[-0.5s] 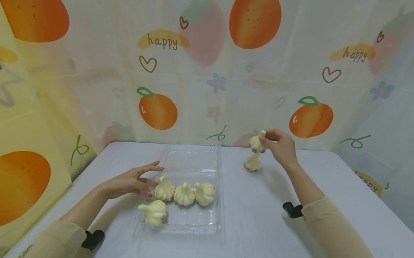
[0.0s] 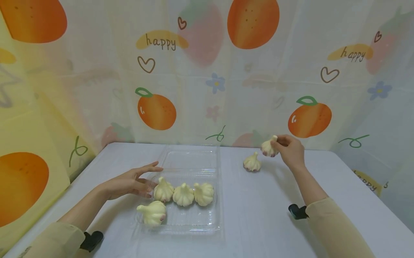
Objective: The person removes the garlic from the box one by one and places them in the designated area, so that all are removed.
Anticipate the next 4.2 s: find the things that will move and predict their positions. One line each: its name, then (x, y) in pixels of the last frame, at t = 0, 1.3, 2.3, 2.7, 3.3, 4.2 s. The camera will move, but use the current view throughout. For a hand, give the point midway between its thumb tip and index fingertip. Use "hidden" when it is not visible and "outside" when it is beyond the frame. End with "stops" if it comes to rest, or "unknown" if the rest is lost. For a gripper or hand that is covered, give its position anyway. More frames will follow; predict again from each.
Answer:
white garlic bulb with purple base: (269, 147) (274, 160) (272, 161) (272, 161) (271, 161) (268, 159)
right hand: (269, 139) (273, 153) (271, 154) (270, 155) (269, 155) (268, 144)

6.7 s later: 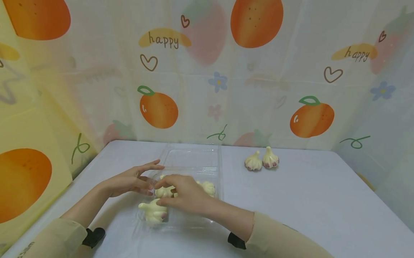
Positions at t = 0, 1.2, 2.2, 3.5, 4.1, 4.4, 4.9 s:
white garlic bulb: (155, 212) (155, 212) (153, 212) (157, 197) (177, 178) (189, 166) (213, 151)
right hand: (152, 195) (144, 202) (145, 209) (149, 194) (170, 174) (183, 162) (208, 145)

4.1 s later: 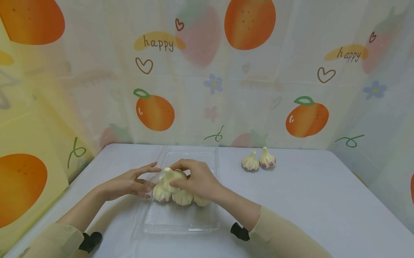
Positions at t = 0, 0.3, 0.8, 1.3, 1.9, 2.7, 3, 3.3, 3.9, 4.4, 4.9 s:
white garlic bulb: (173, 180) (185, 168) (210, 152) (234, 144) (256, 140) (275, 141) (279, 144) (282, 148) (284, 153) (284, 157) (284, 158)
right hand: (167, 176) (179, 163) (205, 147) (231, 139) (253, 136) (272, 136) (277, 139) (281, 144) (283, 148) (282, 152) (283, 154)

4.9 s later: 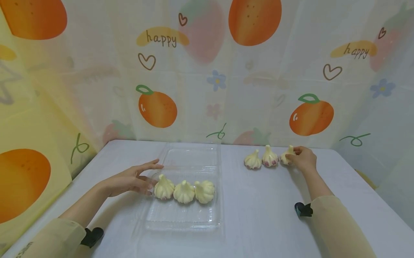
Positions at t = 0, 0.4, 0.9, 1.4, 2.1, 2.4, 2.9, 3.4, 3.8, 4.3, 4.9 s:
right hand: (286, 152) (285, 153) (285, 152) (286, 146) (269, 139) (261, 139) (247, 142) (228, 151) (217, 158) (203, 168) (193, 179)

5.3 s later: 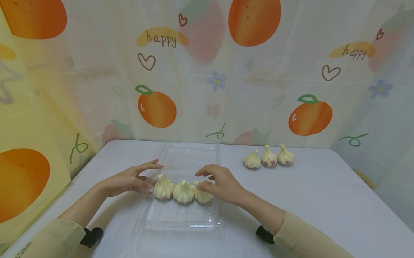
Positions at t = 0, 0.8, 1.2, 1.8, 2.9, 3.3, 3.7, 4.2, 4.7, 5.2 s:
white garlic bulb: (204, 192) (204, 192) (204, 192) (203, 191) (209, 174) (214, 168) (221, 164) (234, 165) (246, 169) (254, 172)
right hand: (193, 181) (194, 187) (195, 187) (195, 187) (204, 167) (210, 161) (218, 158) (230, 159) (241, 163) (250, 165)

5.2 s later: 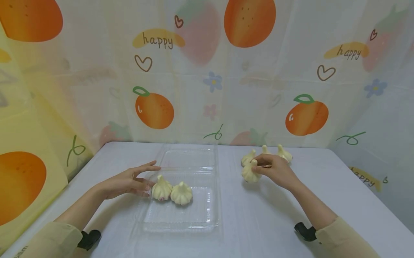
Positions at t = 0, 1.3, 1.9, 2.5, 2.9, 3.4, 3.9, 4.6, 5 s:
white garlic bulb: (251, 172) (257, 182) (257, 181) (256, 181) (252, 180) stops
right hand: (248, 165) (253, 174) (251, 175) (250, 174) (249, 173) (245, 167) (228, 168) (198, 172) (185, 176)

